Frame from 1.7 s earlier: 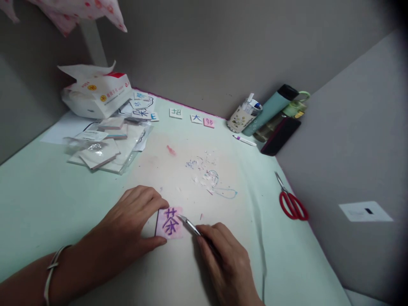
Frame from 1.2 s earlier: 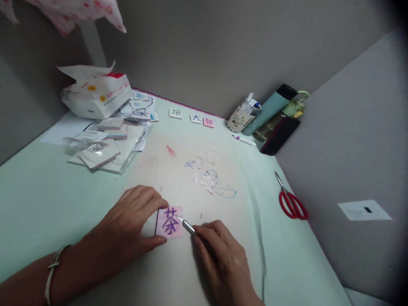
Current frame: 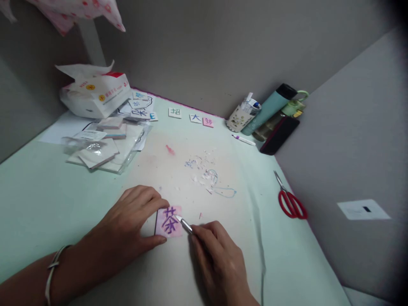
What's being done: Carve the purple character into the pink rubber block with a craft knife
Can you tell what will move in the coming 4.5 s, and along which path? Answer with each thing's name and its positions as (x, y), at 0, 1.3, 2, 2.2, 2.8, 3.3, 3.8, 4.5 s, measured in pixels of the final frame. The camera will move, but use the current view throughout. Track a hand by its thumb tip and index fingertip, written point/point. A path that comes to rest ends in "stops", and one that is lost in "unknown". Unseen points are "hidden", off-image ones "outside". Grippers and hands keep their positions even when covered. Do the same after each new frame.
silver craft knife: (193, 233) (194, 232) (198, 231) (201, 231) (206, 230) (215, 209) (199, 203) (209, 203)
left hand: (162, 229)/(171, 210) (160, 228)/(171, 211) (160, 227)/(172, 207) (165, 234)/(171, 209) (171, 245)/(169, 210) (161, 224)/(173, 204) (164, 226)/(180, 207) (172, 235)/(170, 205)
right hand: (199, 237)/(189, 227) (199, 237)/(190, 227) (202, 232)/(193, 235) (203, 233)/(195, 236) (208, 231)/(201, 233) (194, 217)/(195, 224) (181, 210)/(181, 219) (187, 213)/(193, 220)

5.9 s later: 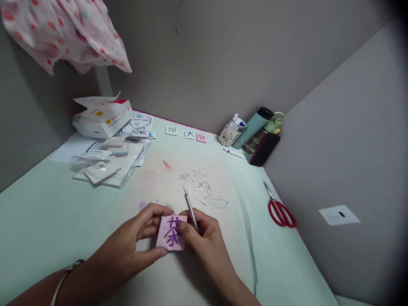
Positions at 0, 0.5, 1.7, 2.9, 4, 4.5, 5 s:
silver craft knife: (192, 213) (200, 207) (206, 242) (200, 242) (198, 245) (198, 245) (199, 240)
left hand: (167, 246)/(169, 218) (160, 243)/(169, 218) (158, 239)/(169, 219) stops
right hand: (178, 224)/(177, 227) (198, 208)/(190, 199) (182, 228)/(183, 233) (179, 225)/(179, 235) stops

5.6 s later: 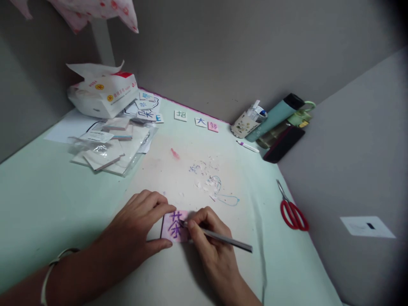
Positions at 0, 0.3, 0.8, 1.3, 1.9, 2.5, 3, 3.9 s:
pink rubber block with purple character: (175, 226) (175, 226) (175, 226) (174, 224) (178, 227) (181, 253) (178, 234) (172, 224)
silver craft knife: (215, 235) (216, 236) (216, 237) (219, 239) (230, 243) (216, 233) (222, 234) (204, 228)
left hand: (163, 234)/(177, 214) (163, 234)/(177, 214) (163, 234)/(177, 214) (162, 233)/(175, 213) (171, 228)/(175, 217) (172, 261)/(170, 251) (173, 240)/(169, 234) (173, 216)/(168, 213)
right hand: (192, 221)/(193, 236) (191, 221)/(193, 234) (192, 222)/(193, 236) (194, 221)/(193, 235) (205, 218)/(203, 215) (193, 240)/(195, 228) (200, 222)/(200, 208) (209, 256)/(207, 267)

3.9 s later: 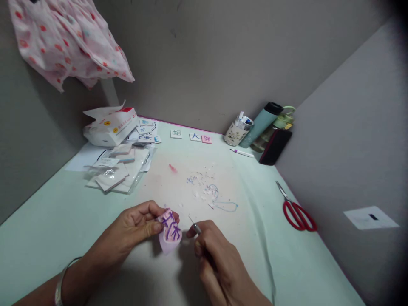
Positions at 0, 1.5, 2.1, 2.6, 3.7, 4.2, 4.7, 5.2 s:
pink rubber block with purple character: (170, 230) (173, 239) (174, 240) (175, 237) (176, 238) (175, 239) (174, 240) (175, 243)
silver craft knife: (199, 232) (192, 239) (193, 239) (193, 239) (193, 235) (191, 233) (192, 238) (206, 228)
left hand: (169, 222)/(167, 222) (169, 227)/(170, 218) (169, 229)/(171, 220) (172, 229)/(169, 221) (172, 229)/(169, 222) (172, 227)/(170, 222) (175, 226)/(174, 224) (174, 231)/(173, 223)
right hand: (204, 257)/(202, 266) (195, 244)/(187, 247) (195, 244)/(187, 247) (196, 242)/(187, 244) (198, 242)/(187, 239) (200, 244)/(186, 235) (187, 242)/(189, 241) (203, 230)/(201, 233)

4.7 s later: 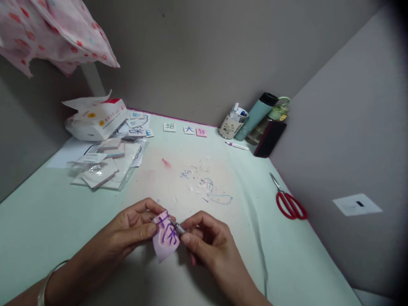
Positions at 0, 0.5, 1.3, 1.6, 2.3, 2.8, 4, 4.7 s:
pink rubber block with purple character: (166, 235) (167, 238) (171, 254) (170, 251) (171, 253) (169, 247) (170, 240) (172, 256)
silver craft knife: (185, 233) (199, 222) (191, 237) (197, 236) (192, 240) (203, 226) (195, 244) (193, 250)
left hand: (166, 222)/(166, 220) (166, 226)/(165, 219) (174, 245)/(171, 234) (168, 244)/(169, 231) (175, 247)/(171, 236) (168, 238)/(170, 225) (168, 232)/(174, 211) (168, 263)/(164, 253)
right hand: (179, 237)/(182, 235) (196, 224)/(194, 227) (185, 242)/(180, 248) (181, 235)/(178, 240) (183, 243)/(184, 254) (188, 235)/(198, 248) (173, 238)/(182, 235) (178, 240)/(184, 232)

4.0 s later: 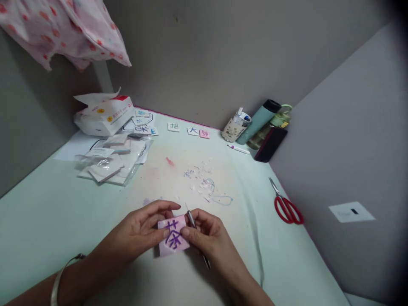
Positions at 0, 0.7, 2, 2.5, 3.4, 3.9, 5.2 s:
pink rubber block with purple character: (173, 235) (177, 250) (168, 229) stops
silver craft knife: (198, 240) (197, 246) (188, 228) stops
left hand: (172, 228)/(178, 208) (173, 257)/(168, 247) (168, 224)/(165, 221) (170, 228)/(165, 224) (171, 229)/(162, 226) (170, 228)/(163, 226) (170, 230)/(165, 227)
right hand: (178, 233)/(185, 231) (183, 235)/(187, 229) (190, 230)/(183, 231) stops

